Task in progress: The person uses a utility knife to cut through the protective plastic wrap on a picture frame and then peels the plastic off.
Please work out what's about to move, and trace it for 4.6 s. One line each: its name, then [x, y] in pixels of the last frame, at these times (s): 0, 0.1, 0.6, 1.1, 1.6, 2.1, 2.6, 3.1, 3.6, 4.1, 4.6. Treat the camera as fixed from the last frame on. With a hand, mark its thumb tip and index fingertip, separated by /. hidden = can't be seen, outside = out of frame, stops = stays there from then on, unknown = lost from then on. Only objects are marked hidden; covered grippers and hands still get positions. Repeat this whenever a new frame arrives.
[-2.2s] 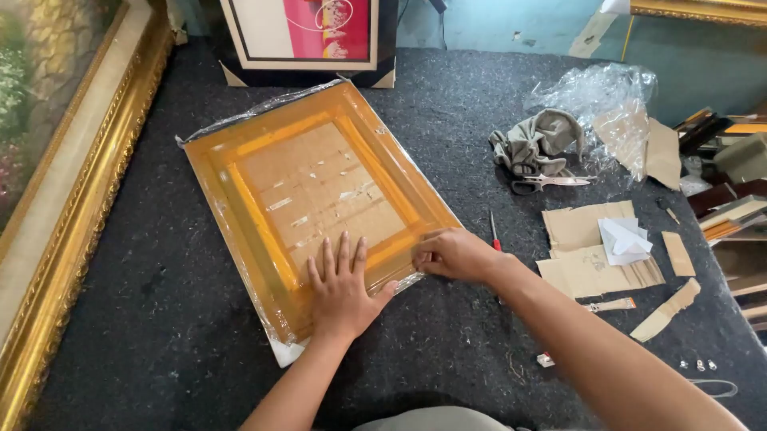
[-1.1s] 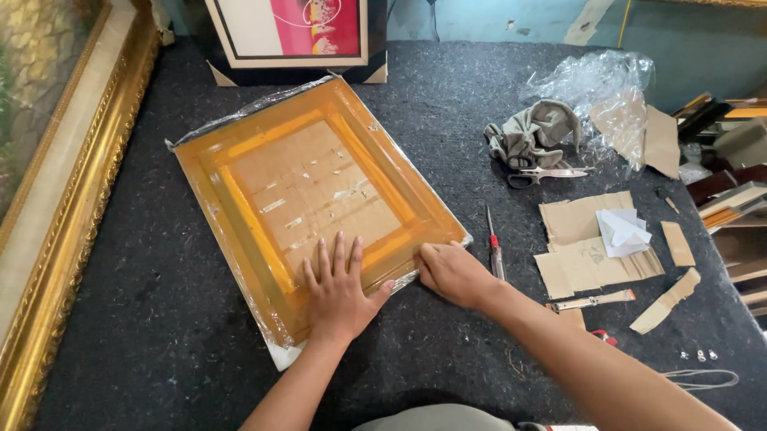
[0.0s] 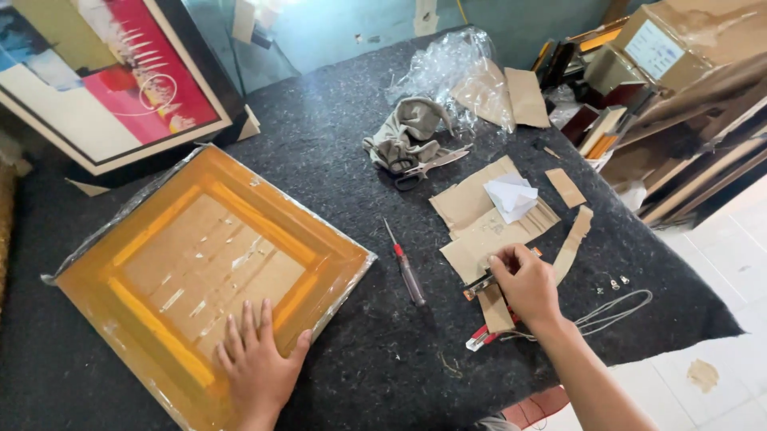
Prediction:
screwdriver with red and clear handle: [403, 261] [403, 261] [403, 261] [403, 261] [392, 261] [367, 326] [363, 313] [368, 307] [356, 330] [377, 331] [379, 333]
right hand: [494, 261]/[497, 267] [505, 245]/[507, 251] [509, 220]/[511, 219] [409, 279]/[412, 271] [401, 278]/[395, 259] [373, 338]/[362, 321] [370, 321]/[357, 310] [376, 312]/[357, 302] [350, 344]/[352, 334] [374, 343]/[369, 333] [309, 329]/[310, 320]

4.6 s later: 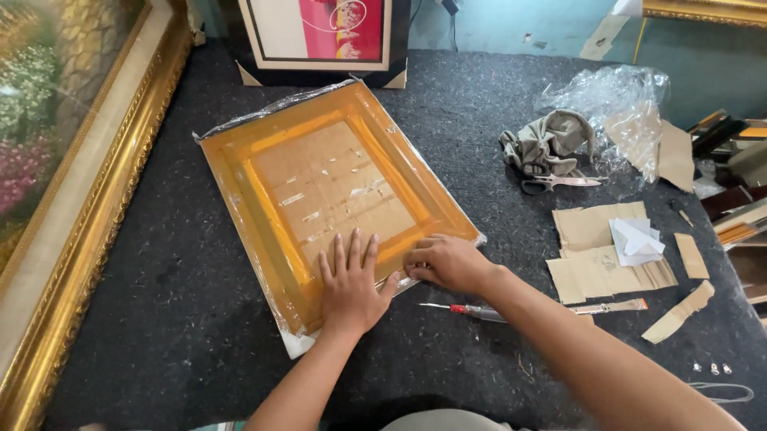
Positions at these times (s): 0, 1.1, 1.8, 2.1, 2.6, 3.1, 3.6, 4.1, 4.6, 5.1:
screwdriver with red and clear handle: [463, 310] [463, 310] [463, 310] [463, 310] [463, 310] [463, 310] [463, 310] [458, 311] [454, 293] [450, 282]
right hand: [409, 277]/[411, 270] [410, 276]/[418, 269] [477, 315]/[484, 316] [546, 305]/[549, 305] [627, 276]/[629, 271] [640, 249]/[636, 250] [518, 301]/[511, 293] [479, 320]/[466, 313] [461, 293]/[457, 291] [458, 282]/[456, 280]

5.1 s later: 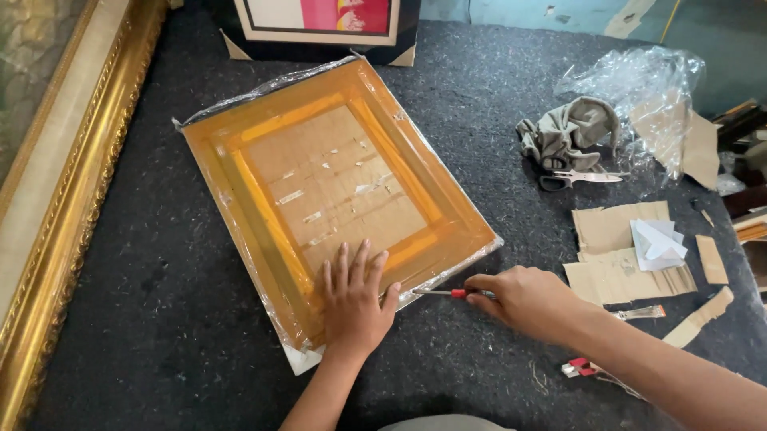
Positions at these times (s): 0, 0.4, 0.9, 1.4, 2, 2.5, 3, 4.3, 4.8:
screwdriver with red and clear handle: [461, 293] [459, 297] [450, 316] [483, 286] [433, 321] stops
left hand: [396, 286]/[385, 254] [394, 285]/[387, 253] [391, 283]/[387, 254] [386, 285]/[384, 256] [378, 280]/[378, 259] [375, 279]/[378, 259] [375, 280]/[378, 258] [397, 294]/[379, 260] [393, 289]/[381, 257]
right hand: [472, 297]/[469, 292] [466, 307]/[475, 293] [449, 321]/[475, 342] [488, 291]/[481, 321] [423, 316]/[433, 313] [407, 293]/[414, 285] [408, 303]/[417, 291] [542, 300]/[544, 305] [645, 304]/[642, 312]

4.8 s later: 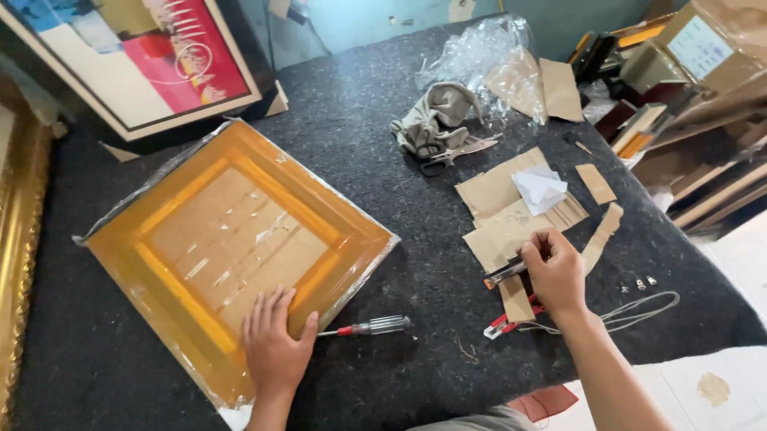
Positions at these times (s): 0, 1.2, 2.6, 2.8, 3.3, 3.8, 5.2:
screwdriver with red and clear handle: [355, 329] [355, 329] [359, 329] [358, 317] [352, 308] [354, 306] [353, 332]
left hand: [312, 316]/[291, 291] [311, 310]/[294, 288] [291, 345]/[262, 313] [292, 343]/[262, 311] [298, 342]/[262, 312] [299, 342]/[266, 309] [291, 346]/[265, 313]
right hand: [530, 247]/[531, 255] [513, 224]/[499, 228] [368, 345]/[360, 325] [365, 330]/[358, 313] [361, 316]/[347, 303] [359, 313]/[346, 301] [341, 335]/[344, 316]

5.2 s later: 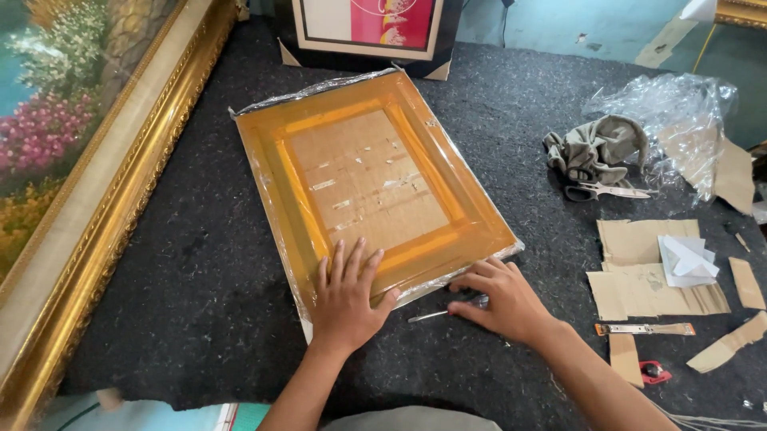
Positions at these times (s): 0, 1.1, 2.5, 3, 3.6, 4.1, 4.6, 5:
right hand: [448, 307]/[454, 291] [405, 283]/[419, 280] [407, 285]/[420, 282] [411, 296]/[427, 289] [402, 286]/[416, 282] [408, 296]/[419, 285] [406, 288]/[417, 287] [456, 284]/[463, 287]

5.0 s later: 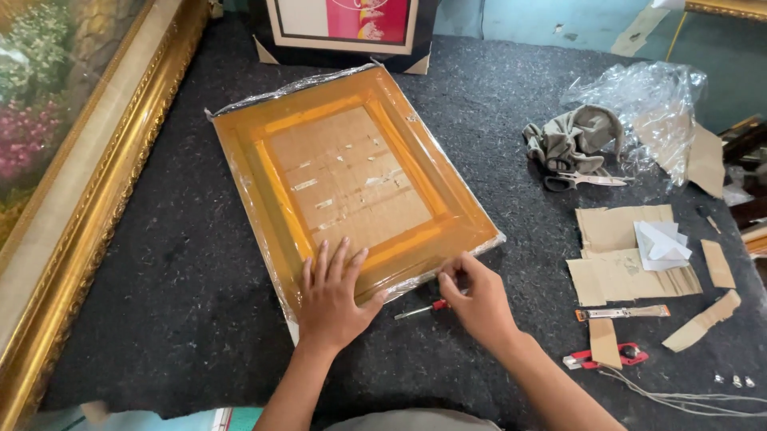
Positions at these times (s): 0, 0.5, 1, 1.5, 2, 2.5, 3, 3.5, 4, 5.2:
screwdriver with red and clear handle: [441, 304] [441, 304] [441, 304] [441, 304] [441, 304] [441, 304] [436, 312] [426, 304] [426, 288] [425, 301]
left hand: [386, 296]/[366, 253] [392, 301]/[368, 253] [445, 300]/[432, 271] [500, 298]/[478, 277] [473, 309]/[457, 285] [467, 304]/[455, 282] [358, 310]/[340, 284] [352, 311]/[293, 258] [351, 313]/[292, 257] [340, 300]/[293, 265]
right hand: [439, 278]/[446, 281] [512, 307]/[517, 317] [598, 297]/[595, 305] [667, 269]/[663, 268] [680, 246]/[674, 263] [623, 231]/[622, 258] [456, 322]/[448, 305] [436, 307]/[426, 302] [422, 290]/[423, 287] [428, 301]/[441, 321]

